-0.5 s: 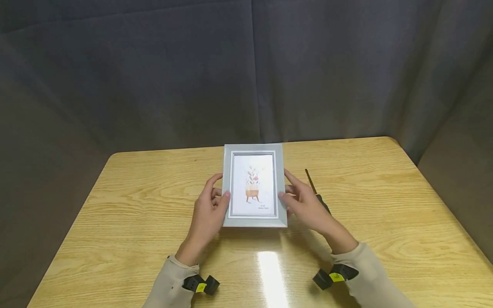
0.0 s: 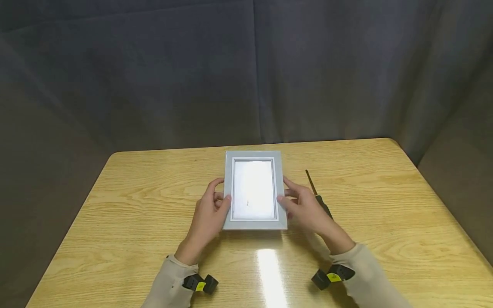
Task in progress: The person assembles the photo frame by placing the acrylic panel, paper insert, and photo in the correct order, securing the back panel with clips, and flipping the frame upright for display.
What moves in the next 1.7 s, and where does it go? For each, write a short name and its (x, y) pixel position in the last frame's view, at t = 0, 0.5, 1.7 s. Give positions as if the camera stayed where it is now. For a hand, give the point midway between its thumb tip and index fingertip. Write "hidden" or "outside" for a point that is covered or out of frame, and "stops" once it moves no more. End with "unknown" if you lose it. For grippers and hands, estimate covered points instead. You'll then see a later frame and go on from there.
gray photo frame with plant picture: (254, 189) (253, 197) (253, 207)
left hand: (230, 185) (230, 190) (231, 201)
right hand: (278, 183) (276, 190) (273, 200)

